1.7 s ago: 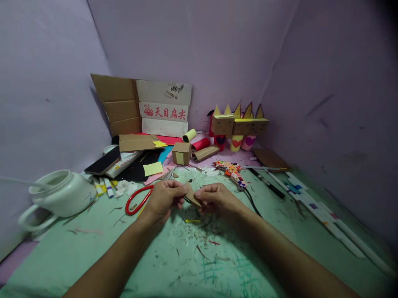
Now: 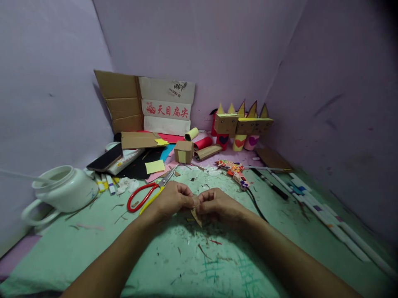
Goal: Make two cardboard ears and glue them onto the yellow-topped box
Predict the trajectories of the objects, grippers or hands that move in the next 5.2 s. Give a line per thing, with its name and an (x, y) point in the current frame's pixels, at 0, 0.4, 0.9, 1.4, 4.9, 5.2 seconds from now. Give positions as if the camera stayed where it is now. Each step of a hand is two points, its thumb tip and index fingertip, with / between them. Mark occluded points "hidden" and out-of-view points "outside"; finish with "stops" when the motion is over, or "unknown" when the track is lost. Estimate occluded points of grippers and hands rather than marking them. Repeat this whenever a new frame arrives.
red and yellow scissors: (151, 192) (151, 192) (151, 192) (151, 192) (192, 200) (192, 201)
pointed cardboard ear: (196, 213) (203, 182) (202, 187) (209, 180) (225, 175) (225, 172)
pointed cardboard ear: (196, 213) (203, 182) (202, 187) (209, 180) (225, 175) (225, 172)
left hand: (197, 203)/(193, 202) (201, 194)/(196, 196) (196, 197)/(194, 199) (181, 191)/(182, 184) (185, 205)/(198, 197) (189, 209)/(197, 207)
right hand: (198, 211)/(198, 211) (202, 186)/(206, 186) (202, 190)/(204, 186) (207, 181)/(211, 181) (217, 181)/(220, 181) (216, 179)/(218, 177)

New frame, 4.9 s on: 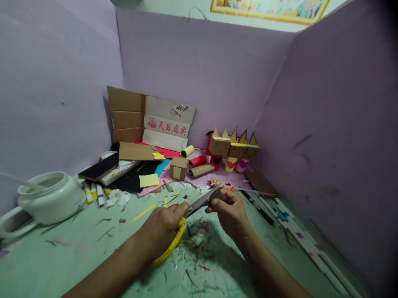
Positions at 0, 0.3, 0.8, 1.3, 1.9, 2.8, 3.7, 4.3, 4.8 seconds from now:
red and yellow scissors: (185, 219) (184, 220) (146, 211) (136, 212) (136, 212) (136, 212) (136, 212) (139, 216) (122, 178)
pointed cardboard ear: (218, 196) (218, 193) (204, 197) (192, 207) (188, 208) hidden (193, 196) (142, 201) (128, 160)
pointed cardboard ear: (218, 196) (218, 193) (204, 197) (191, 207) (188, 211) (220, 187) (208, 194) (208, 195) (199, 203)
left hand: (176, 224)/(190, 216) (180, 228)/(189, 227) (142, 211)/(143, 206) (192, 206)/(192, 218) (185, 199)/(181, 215) (207, 249)/(200, 260) (193, 194)/(196, 188) (137, 202)/(138, 209) (124, 163)/(122, 164)
right hand: (210, 201)/(213, 201) (209, 199)/(211, 197) (206, 195)/(212, 198) (192, 209)/(193, 206) (189, 215)/(188, 207) (219, 182)/(222, 183) (210, 190)/(212, 191) (208, 191)/(210, 192) (202, 200)/(201, 199)

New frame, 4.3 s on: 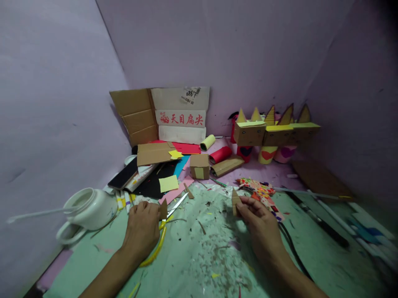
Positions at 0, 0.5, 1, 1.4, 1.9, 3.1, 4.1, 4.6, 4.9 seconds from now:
red and yellow scissors: (163, 223) (143, 183) (139, 187) stops
pointed cardboard ear: (163, 209) (145, 167) (167, 166) (174, 169) (179, 170) (192, 203) hidden hidden hidden
pointed cardboard ear: (236, 202) (225, 209) (223, 210) (232, 214) stops
left hand: (158, 212)/(160, 218) (141, 171)/(140, 172) (163, 169)/(164, 174) (171, 172)/(172, 177) (180, 173)/(181, 178) (196, 208)/(194, 211) unknown
right hand: (235, 202)/(238, 200) (229, 210)/(228, 206) (227, 208)/(225, 201) (186, 187)/(188, 187) (171, 290)/(166, 268) outside/(251, 296) outside outside outside

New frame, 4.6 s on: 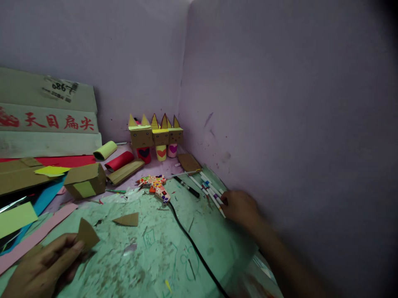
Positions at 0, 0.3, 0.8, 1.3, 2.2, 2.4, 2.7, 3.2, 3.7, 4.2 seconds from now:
pointed cardboard ear: hidden hidden (43, 228) (18, 241) (55, 237) (81, 244) (105, 232) (104, 229) (96, 227) (100, 228)
white marker with purple band: (217, 195) (225, 196) (80, 278) (48, 296) (102, 253) (115, 217) (128, 213) (126, 207) (142, 190) (134, 209)
white marker cap: hidden hidden (54, 264) (50, 279) outside outside hidden hidden hidden hidden
right hand: (223, 204)/(221, 205) (230, 203)/(228, 204) (84, 289)/(65, 297) outside (92, 246)/(95, 253) (92, 243)/(109, 230) (107, 232)/(123, 220) (106, 227)/(121, 219) (145, 190)/(146, 171) (125, 209)/(119, 206)

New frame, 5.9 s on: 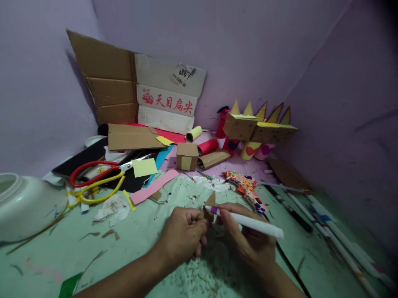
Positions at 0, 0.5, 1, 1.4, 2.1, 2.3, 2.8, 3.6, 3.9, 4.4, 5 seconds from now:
white marker with purple band: (245, 221) (250, 218) (251, 219) (252, 217) (252, 215) (249, 219) (257, 215) (256, 211) (251, 215) (255, 212) (255, 213)
right hand: (222, 215)/(215, 212) (227, 210)/(221, 209) (228, 211)/(222, 207) (228, 209)/(225, 205) (228, 208)/(224, 206) (225, 213)/(220, 211) (233, 205)/(231, 200) (235, 202)/(231, 201) (230, 207)/(225, 206) (233, 203)/(229, 201) (232, 204)/(228, 203)

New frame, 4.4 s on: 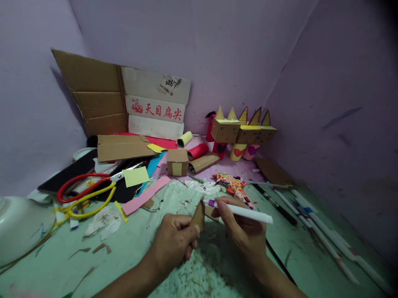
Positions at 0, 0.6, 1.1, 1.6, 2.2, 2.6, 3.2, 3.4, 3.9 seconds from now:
white marker with purple band: (239, 211) (239, 213) (229, 220) (229, 217) (241, 208) stops
right hand: (220, 205)/(216, 203) (219, 206)/(215, 205) (210, 217)/(206, 220) (211, 213)/(206, 215) (222, 201)/(216, 210) (220, 203)/(214, 206) (223, 198)/(219, 198) (221, 199)/(216, 203) (220, 200)/(216, 204)

